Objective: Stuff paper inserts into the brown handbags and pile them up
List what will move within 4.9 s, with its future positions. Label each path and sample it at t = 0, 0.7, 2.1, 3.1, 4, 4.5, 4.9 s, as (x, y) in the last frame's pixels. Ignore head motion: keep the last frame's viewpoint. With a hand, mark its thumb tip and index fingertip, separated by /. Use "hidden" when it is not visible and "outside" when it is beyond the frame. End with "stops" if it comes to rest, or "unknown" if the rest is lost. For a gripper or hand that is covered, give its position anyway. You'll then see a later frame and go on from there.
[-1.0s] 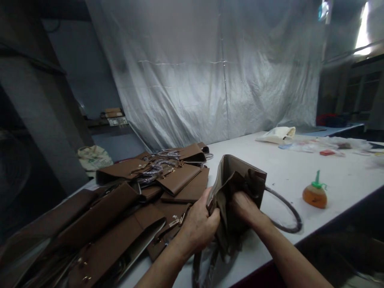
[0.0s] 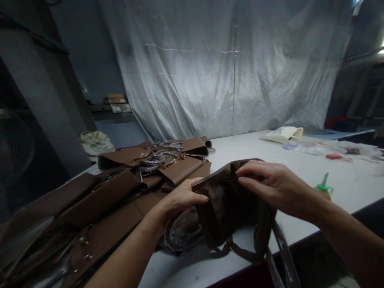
left hand: (209, 202)/(215, 186) (209, 187)/(210, 183) (210, 180)/(210, 186) (223, 178)/(222, 175) (227, 172)/(224, 172) (229, 174)/(231, 172) (230, 174)/(233, 170)
right hand: (241, 181)/(237, 181) (213, 181)/(215, 182) (229, 172)/(232, 174) (229, 168)/(232, 172) (230, 166)/(234, 170) (241, 163)/(241, 166) (239, 161)/(240, 165)

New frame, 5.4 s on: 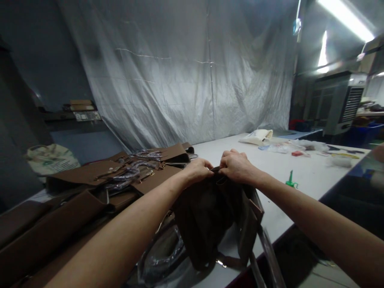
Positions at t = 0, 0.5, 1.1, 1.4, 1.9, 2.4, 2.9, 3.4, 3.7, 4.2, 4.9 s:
brown handbag with dark lining: (216, 218) (221, 216) (219, 216) (219, 216) (224, 219) (222, 216) (221, 215) (231, 216) (230, 216) (231, 221) (231, 223)
left hand: (214, 176)/(214, 174) (216, 177)/(220, 171) (216, 176)/(220, 171) (215, 175)/(219, 172) (223, 172)/(222, 171) (224, 171)/(223, 171) (222, 171)/(220, 170) (208, 176)/(207, 174) (208, 179)/(216, 165) (223, 173)/(219, 173) (221, 170)/(217, 170)
right hand: (221, 170)/(222, 172) (229, 167)/(229, 170) (229, 166)/(229, 169) (228, 166)/(227, 169) (235, 169)/(232, 170) (232, 171)/(234, 167) (234, 165)/(234, 162) (253, 200)/(253, 175) (254, 189)/(251, 175) (250, 186)/(246, 178) (245, 178)/(242, 176)

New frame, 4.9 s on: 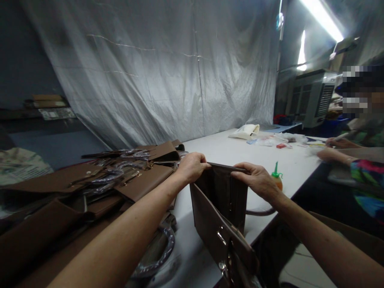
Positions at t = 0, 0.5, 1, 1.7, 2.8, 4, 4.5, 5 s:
left hand: (210, 167)/(206, 167) (208, 167)/(204, 167) (206, 166)/(202, 167) (206, 166)/(201, 167) (195, 166)/(193, 167) (208, 169)/(204, 169) (204, 165)/(201, 168) (205, 164)/(201, 166)
right hand: (233, 174)/(231, 171) (231, 170)/(231, 173) (229, 170)/(227, 168) (221, 166)/(221, 169) (211, 167)/(210, 169) (220, 167)/(223, 171) stops

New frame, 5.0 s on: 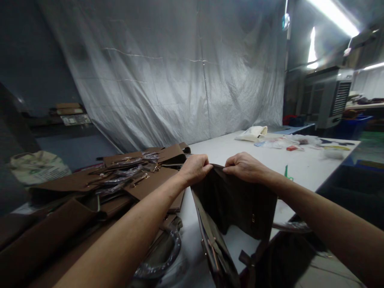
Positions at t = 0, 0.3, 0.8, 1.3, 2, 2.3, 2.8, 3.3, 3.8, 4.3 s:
left hand: (211, 166)/(207, 169) (211, 166)/(208, 169) (215, 180)/(209, 166) (207, 181)/(209, 174) (211, 177)/(210, 176) (212, 178)/(212, 176) (217, 170)/(212, 173) (218, 168)/(215, 170) (218, 167)/(214, 169) (213, 170)/(211, 172)
right hand: (226, 171)/(228, 176) (223, 169)/(226, 171) (225, 165)/(223, 167) (226, 169)/(223, 166) (224, 168)/(223, 166) (226, 166)/(224, 166) (224, 166)/(221, 166) (226, 151)/(225, 156) (223, 166)/(223, 167) (218, 170)/(213, 169)

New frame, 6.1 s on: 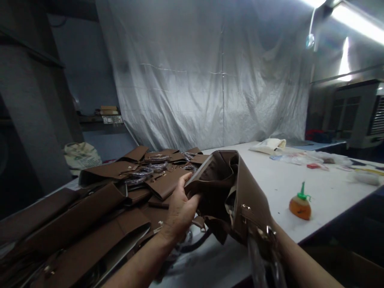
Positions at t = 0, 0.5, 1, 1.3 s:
brown handbag with dark lining: (231, 196) (224, 228) (228, 217) (228, 220)
left hand: (202, 194)/(194, 175) (205, 200)/(206, 182) (206, 197)/(207, 184) (209, 191)/(208, 185)

